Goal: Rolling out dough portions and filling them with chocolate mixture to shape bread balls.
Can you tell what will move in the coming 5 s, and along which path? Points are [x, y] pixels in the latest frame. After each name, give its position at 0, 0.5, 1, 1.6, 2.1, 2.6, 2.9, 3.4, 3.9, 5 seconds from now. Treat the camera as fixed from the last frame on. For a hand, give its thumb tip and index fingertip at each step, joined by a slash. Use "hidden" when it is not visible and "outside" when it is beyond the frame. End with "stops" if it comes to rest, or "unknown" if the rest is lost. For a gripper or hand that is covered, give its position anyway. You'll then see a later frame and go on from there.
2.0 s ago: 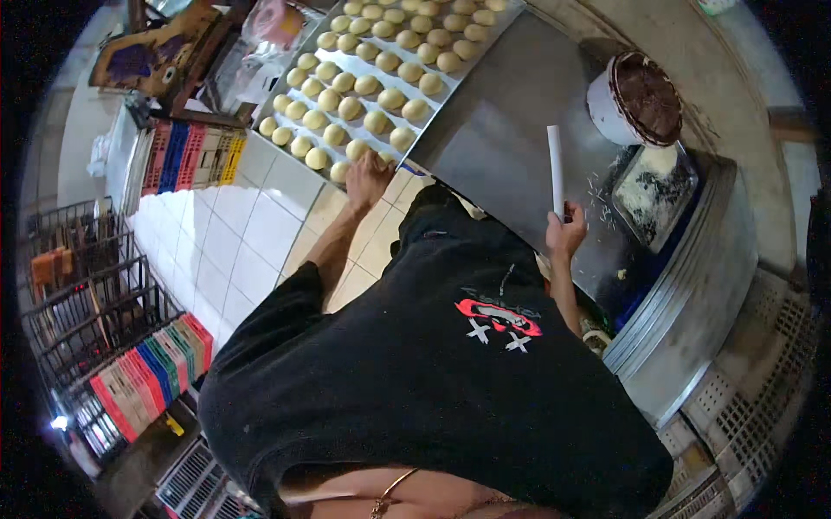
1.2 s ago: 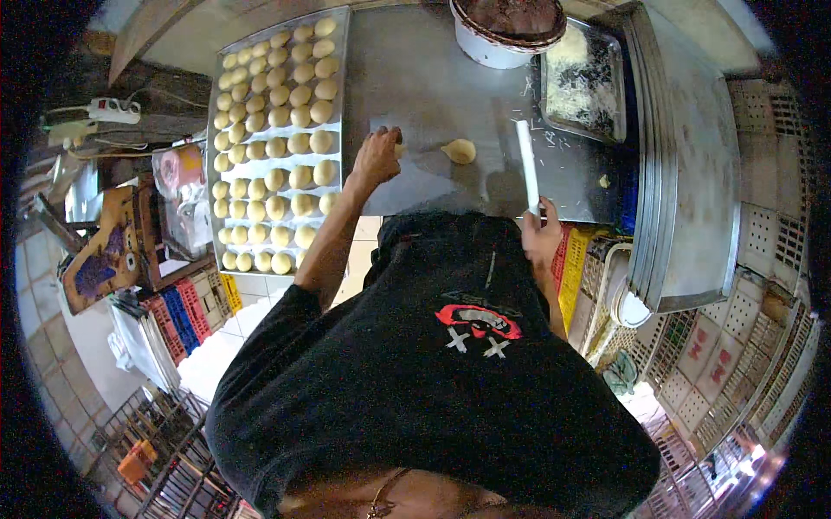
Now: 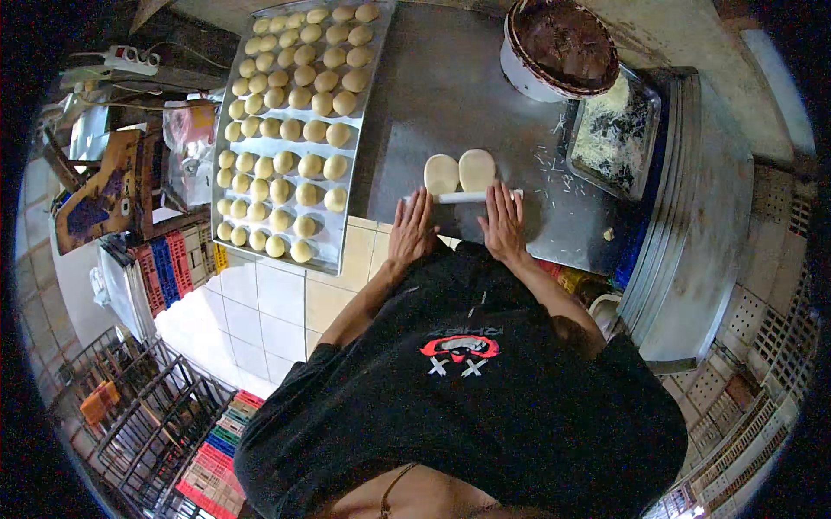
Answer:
white rolling pin: [462, 197] [466, 214] [466, 214] [459, 219] [463, 191] [454, 143] [460, 187] [466, 207] [466, 207] [463, 165]
pale dough piece: [476, 170] [473, 182] [478, 36] [468, 33] stops
pale dough piece: [441, 174] [451, 184] [422, 42] [420, 38] stops
pale dough piece: [366, 13] [366, 13] [366, 13] [366, 13] [366, 13] [366, 13] [366, 13] [473, 165] [468, 68] [468, 68]
pale dough piece: [361, 35] [361, 35] [361, 35] [361, 35] [361, 35] [361, 35] [361, 35] [436, 169] [410, 65] [410, 65]
pale dough piece: [360, 57] [360, 57] [360, 57] [360, 57] [360, 57] [360, 57] [360, 57] [360, 57] [363, 59] [481, 169]
left hand: [435, 221]/[423, 190] [448, 182]/[444, 172] [419, 56]/[417, 39] [434, 54]/[434, 32] [448, 186]/[439, 151] [437, 114]/[417, 87] [437, 201]/[427, 169] [443, 154]/[440, 149] [374, 73]/[362, 61] [438, 149]/[421, 121]
right hand: [483, 214]/[494, 186] [479, 172]/[484, 164] [483, 65]/[475, 57] [501, 236]/[499, 226] [489, 210]/[491, 191] [476, 119]/[496, 93] [480, 206]/[496, 179] [474, 152]/[477, 146] [473, 145]/[473, 135] [483, 156]/[498, 130]

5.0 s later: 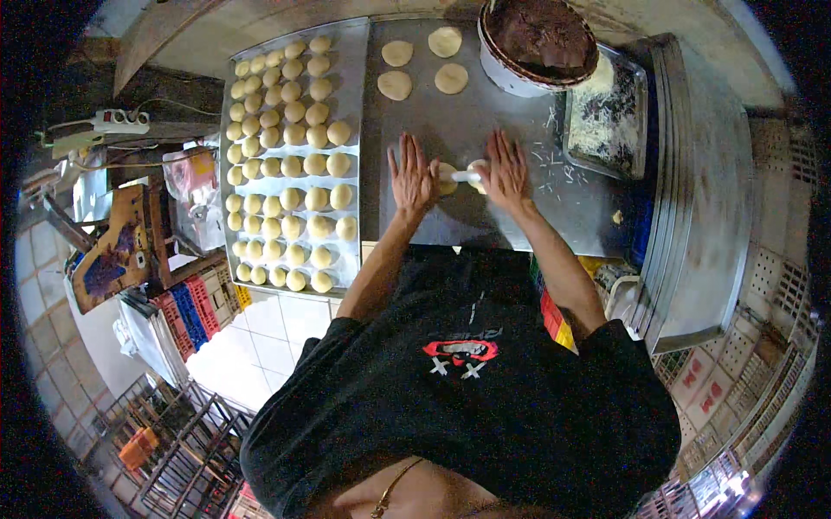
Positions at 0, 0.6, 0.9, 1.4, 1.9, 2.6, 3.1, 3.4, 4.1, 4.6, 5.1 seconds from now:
white rolling pin: [461, 176] [461, 203] [471, 226] [471, 226] [466, 219] [484, 197] [457, 156] [465, 199] [469, 141] [451, 137] [545, 194]
pale dough piece: [480, 175] [480, 175] [482, 177] [461, 110] [455, 114] stops
pale dough piece: [443, 179] [443, 179] [445, 180] [391, 113] stops
pale dough piece: [339, 132] [339, 132] [339, 132] [339, 132] [336, 133] [482, 179] [482, 179] [482, 179] [480, 181] [497, 114] [497, 114]
pale dough piece: [339, 163] [339, 163] [339, 163] [339, 163] [339, 163] [339, 163] [339, 163] [339, 163] [421, 179] [383, 150] [383, 150]
pale dough piece: [341, 196] [341, 196] [341, 196] [341, 196] [341, 196] [341, 196] [341, 196] [341, 196] [341, 196] [340, 198] [442, 186]
left hand: [436, 162]/[414, 138] [438, 223]/[430, 196] [441, 184]/[438, 167] [402, 138]/[400, 124] [354, 139]/[329, 131] [466, 192]/[439, 153] [432, 118]/[405, 96] [450, 210]/[436, 181] [423, 177]/[424, 165] [355, 202]/[332, 195] [441, 206]/[439, 185]
right hand: [480, 161]/[490, 134] [488, 214]/[497, 185] [490, 174]/[492, 161] [465, 138]/[463, 126] [510, 238]/[503, 227] [522, 209]/[525, 193] [482, 114]/[495, 93] [491, 203]/[497, 173] [494, 165]/[500, 161] [505, 154]/[498, 137] [540, 216]/[545, 213]

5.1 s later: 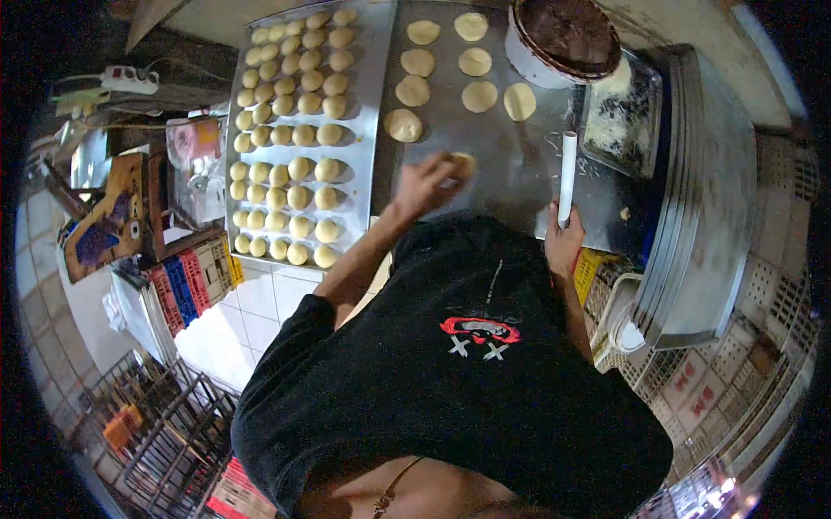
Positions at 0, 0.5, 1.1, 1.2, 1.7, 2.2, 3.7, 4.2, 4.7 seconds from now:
white rolling pin: [567, 179] [495, 201] [489, 171] [489, 191] [494, 148] [428, 134] [515, 194] [494, 170] [499, 223]
pale dough piece: [461, 165] [510, 177] [510, 177] [510, 177] [504, 182] [444, 122] stops
pale dough piece: [355, 204] [355, 204] [355, 204] [355, 204] [477, 182] [401, 175] stops
left hand: [456, 186]/[456, 165] [471, 207]/[460, 168] [470, 155]/[452, 125] [473, 199]/[460, 166] [477, 181]/[478, 169] [415, 193]/[415, 177] [491, 194]/[472, 157] [469, 137]/[447, 110] [461, 210]/[452, 186]
right hand: [553, 205]/[558, 202] [519, 213]/[524, 196] [508, 156]/[517, 130] [506, 198]/[514, 169] [517, 173]/[522, 166] [462, 141]/[455, 133] [538, 213]/[541, 201] [507, 139]/[529, 111] [532, 216]/[532, 198]

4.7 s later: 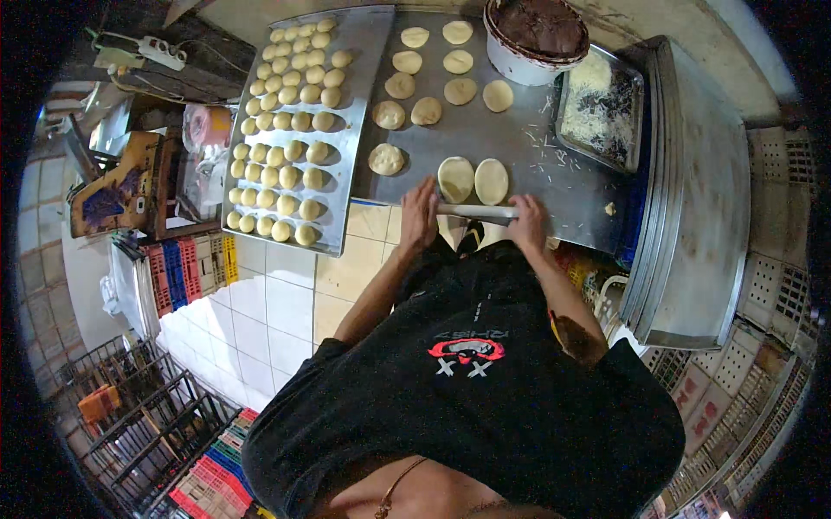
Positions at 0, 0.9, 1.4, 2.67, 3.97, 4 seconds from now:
white rolling pin: [475, 210] [455, 139] [531, 217] [489, 175] [487, 132] [482, 138]
pale dough piece: [341, 58] [341, 58] [361, 60] [502, 195] [505, 133] [500, 136]
left hand: [440, 199]/[433, 176] [397, 122]/[390, 106] [376, 67]/[364, 53] [473, 142]/[459, 114] [403, 177]/[398, 153] [387, 162]/[378, 141]
right hand: [513, 212]/[513, 193] [478, 159]/[478, 153] [518, 244]/[522, 237] [511, 150]/[529, 128] [509, 152]/[513, 140] [505, 157]/[508, 144]

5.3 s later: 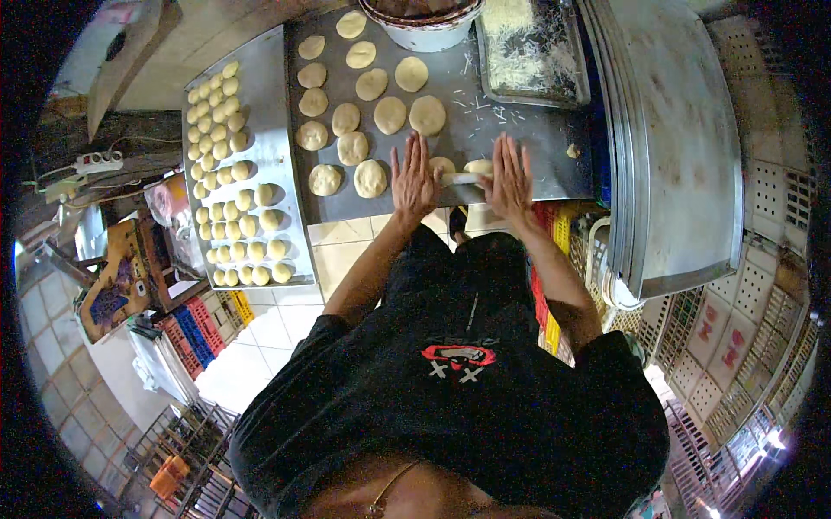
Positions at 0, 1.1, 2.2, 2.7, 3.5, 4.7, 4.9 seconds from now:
white rolling pin: [461, 179] [466, 141] [488, 130] [521, 154] [560, 218] [483, 152] [482, 117]
pale dough piece: [479, 170] [479, 175] [418, 156] stops
pale dough piece: [441, 170] [450, 176] [262, 153] stops
left hand: [441, 165]/[423, 134] [446, 183]/[445, 168] [410, 165]/[418, 146] [468, 81]/[471, 54] [489, 60]/[473, 38] [472, 119]/[475, 99] [477, 111]/[478, 96]
right hand: [481, 170]/[499, 139] [495, 163]/[498, 153] [488, 173]/[502, 158] [520, 196]/[533, 181] [537, 255]/[544, 252] [503, 195]/[510, 177] [480, 160]/[494, 144]

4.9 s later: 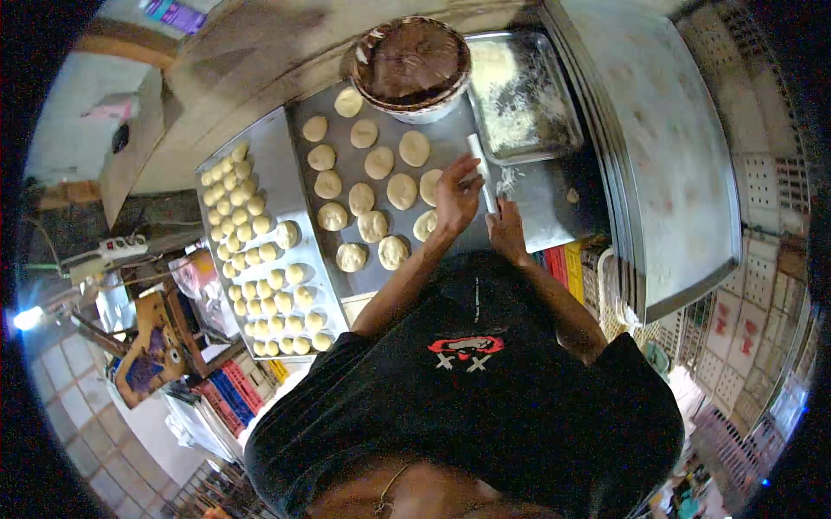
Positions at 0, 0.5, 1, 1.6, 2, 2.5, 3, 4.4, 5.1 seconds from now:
white rolling pin: [483, 175] [474, 168] [463, 160] stops
metal spoon: hidden hidden hidden [406, 61] [440, 89] [450, 92] [405, 122] [409, 102] [383, 59]
pale dough piece: [348, 101] [348, 101] [348, 101] [349, 113] [321, 196] [348, 184] [373, 129] [341, 93] [341, 93]
pale dough piece: [316, 128] [316, 128] [316, 128] [316, 128] [316, 128] [316, 128] [316, 128] [332, 137] [304, 112]
left hand: [478, 178]/[477, 163] [469, 102]/[504, 99] [382, 168]/[368, 152] [350, 118]/[343, 117] [325, 198]/[323, 191] [323, 187]/[342, 164] [331, 137]/[358, 102] [308, 139]/[321, 124] [279, 122]/[291, 103]
right hand: [488, 217]/[498, 199] [517, 111]/[531, 96] [463, 36]/[459, 28] [455, 59]/[436, 50] [473, 90]/[468, 90] [479, 84]/[476, 82] [452, 127]/[431, 115] [426, 113]/[424, 106] [424, 71]/[408, 60]

